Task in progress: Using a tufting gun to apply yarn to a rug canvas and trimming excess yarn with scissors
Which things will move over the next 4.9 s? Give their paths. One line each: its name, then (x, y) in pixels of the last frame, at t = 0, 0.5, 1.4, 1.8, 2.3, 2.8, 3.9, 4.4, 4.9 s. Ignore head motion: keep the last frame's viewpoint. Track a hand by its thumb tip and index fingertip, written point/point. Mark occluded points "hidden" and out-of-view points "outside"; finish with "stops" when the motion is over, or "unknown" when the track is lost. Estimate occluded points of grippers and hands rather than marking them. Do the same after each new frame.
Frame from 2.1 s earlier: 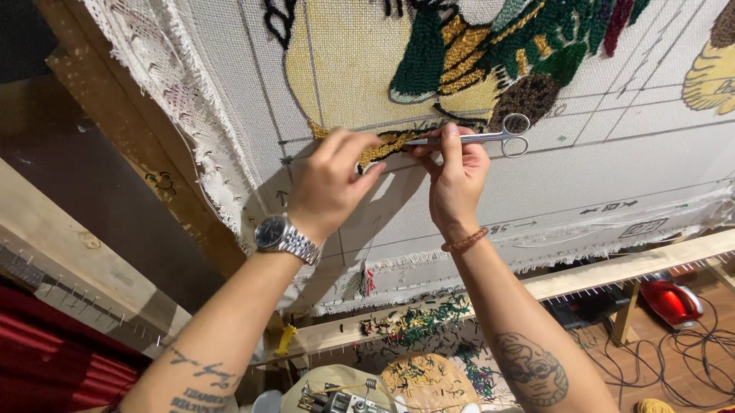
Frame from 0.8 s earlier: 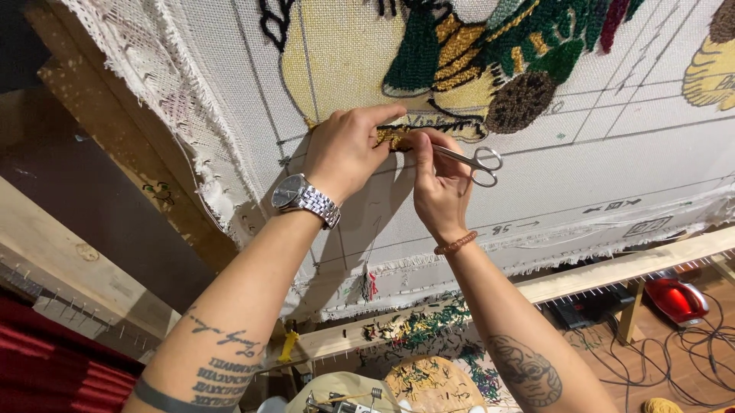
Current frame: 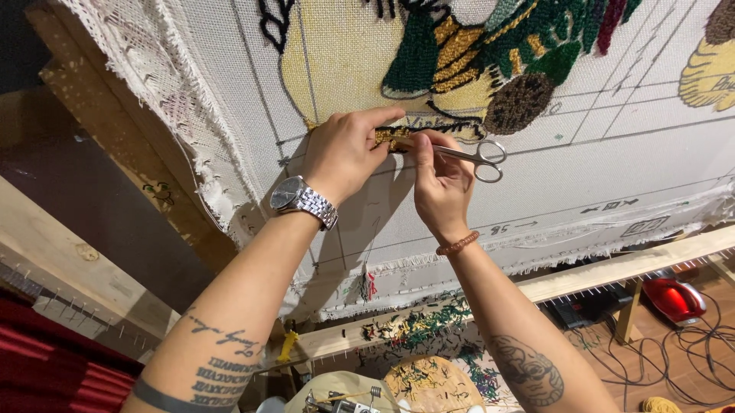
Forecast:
small steel scissors: (455, 153) (469, 149) (473, 145) (468, 147) (453, 151) (463, 154) (454, 147) (444, 147) (454, 148)
left hand: (385, 150)/(403, 116) (385, 144)/(381, 146) (381, 138)/(382, 135) (392, 138)/(394, 122) (386, 142)/(394, 120) (387, 141)/(397, 112) stops
right hand: (417, 137)/(409, 130) (429, 136)/(415, 138) (438, 130)/(425, 133) (430, 130)/(419, 132) (413, 134)/(406, 128) (428, 135)/(417, 130) stops

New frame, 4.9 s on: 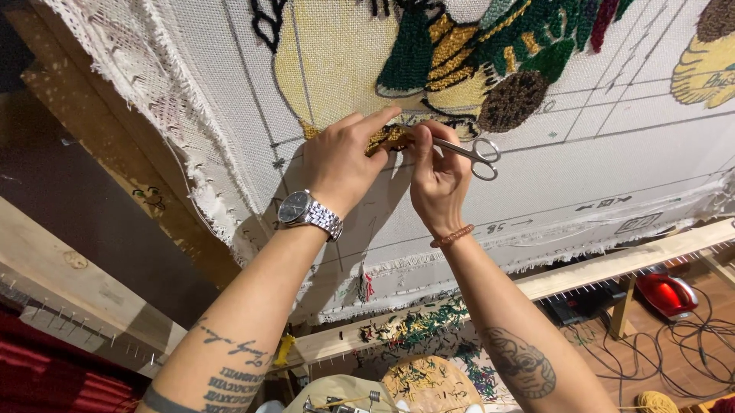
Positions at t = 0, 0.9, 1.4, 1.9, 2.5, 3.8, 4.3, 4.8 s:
small steel scissors: (451, 147) (449, 149) (455, 145) (461, 148) (445, 143) (474, 152) (457, 150) (458, 151)
left hand: (379, 149)/(395, 107) (375, 150)/(393, 105) (375, 150)/(393, 105) (376, 148)/(394, 105) (376, 150)/(393, 108) (388, 143)/(396, 105) (399, 153)/(411, 125) (395, 139)/(407, 114)
right hand: (421, 130)/(411, 124) (419, 131)/(411, 126) (423, 128)/(410, 125) (428, 130)/(417, 127) (414, 126)/(409, 120) (442, 135)/(429, 132) (430, 133)/(419, 129) (428, 133)/(416, 129)

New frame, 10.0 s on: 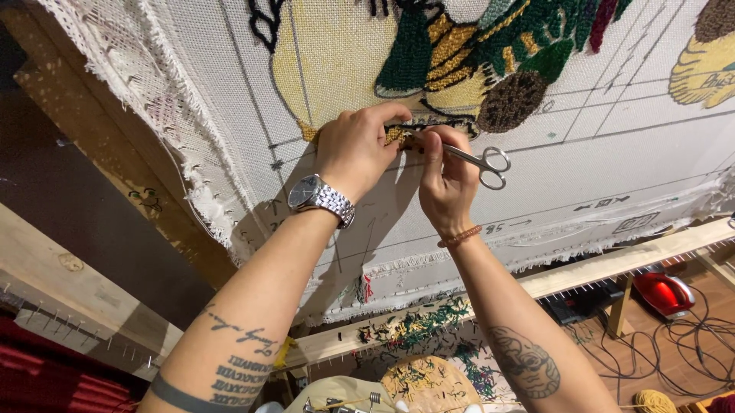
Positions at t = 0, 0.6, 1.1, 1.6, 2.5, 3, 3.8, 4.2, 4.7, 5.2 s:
small steel scissors: (462, 154) (454, 150) (499, 153) (491, 187) (483, 281) (515, 305) (502, 289) (501, 293) (506, 293) hidden
silver and blue tufting gun: (351, 410) (351, 410) (351, 410) (351, 410) (351, 410) (351, 410) (351, 410) (351, 410) (351, 410) outside
left hand: (391, 144)/(406, 117) (383, 147)/(405, 116) (390, 168)/(408, 121) (394, 181)/(413, 116) (330, 341)/(332, 343) (349, 344)/(351, 344) (353, 338)/(354, 338) (352, 340)/(353, 340) (367, 346)/(365, 341) outside
right hand: (430, 137)/(423, 134) (425, 130)/(416, 126) (480, 140)/(459, 144) (456, 170)/(444, 169) (477, 289)/(477, 288) (516, 310)/(516, 303) (497, 296)/(496, 294) (509, 304)/(497, 297) (499, 320)/(497, 312) outside

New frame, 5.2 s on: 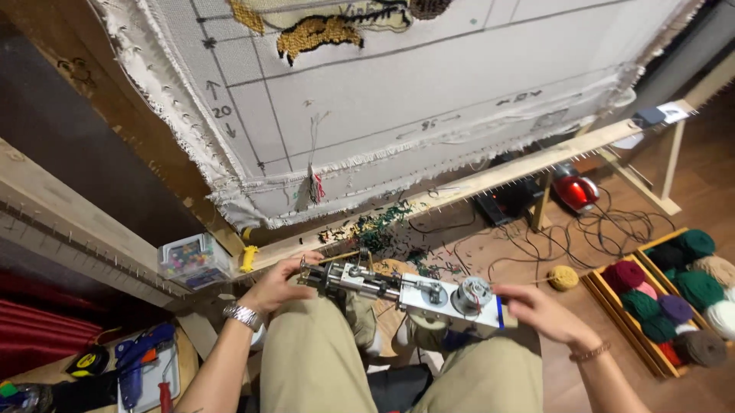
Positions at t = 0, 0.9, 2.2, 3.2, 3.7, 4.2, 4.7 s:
silver and blue tufting gun: (408, 294) (437, 227) (448, 183) (397, 186) (401, 168) (432, 154) (463, 159)
yellow yarn ball: (563, 278) (563, 278) (563, 278) (563, 285) (564, 296) hidden hidden
left hand: (313, 297)/(318, 273) (352, 217)/(354, 213) (409, 170)/(410, 179) (363, 186)/(364, 203) (361, 172)/(362, 193) (379, 166)/(379, 169) (412, 162)/(390, 160)
right hand: (507, 307)/(494, 293) (527, 272)/(537, 239) (503, 276)/(510, 282) unknown

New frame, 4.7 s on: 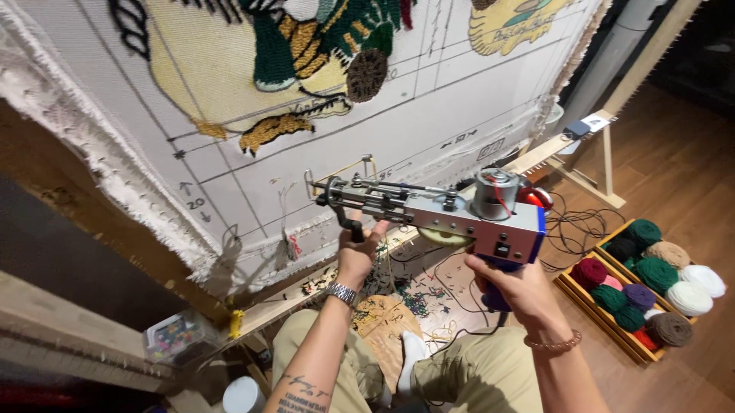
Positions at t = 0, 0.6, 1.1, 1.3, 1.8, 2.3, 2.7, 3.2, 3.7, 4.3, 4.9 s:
silver and blue tufting gun: (432, 216) (439, 220) (425, 215) (417, 225) (433, 211) (424, 187) (419, 182) (401, 168) (396, 167) (365, 157) (360, 151)
left hand: (390, 221)/(372, 219) (397, 233)/(396, 231) (402, 232)/(388, 227) (396, 238)/(384, 242) (392, 215)/(386, 213) (377, 188)/(373, 187) (367, 184)/(361, 181) (354, 170)/(349, 169) (355, 169)/(348, 183) (342, 159)/(336, 160) (334, 151)/(326, 152)
right hand: (462, 262)/(479, 279) (477, 271)/(492, 263) (481, 252)/(472, 261) (470, 256)/(475, 286) (467, 273)/(468, 261) (450, 253)/(452, 240) (442, 244)/(437, 236) (418, 224)/(414, 220) (406, 222)/(402, 213) (380, 207)/(378, 199) (360, 199)/(373, 211)

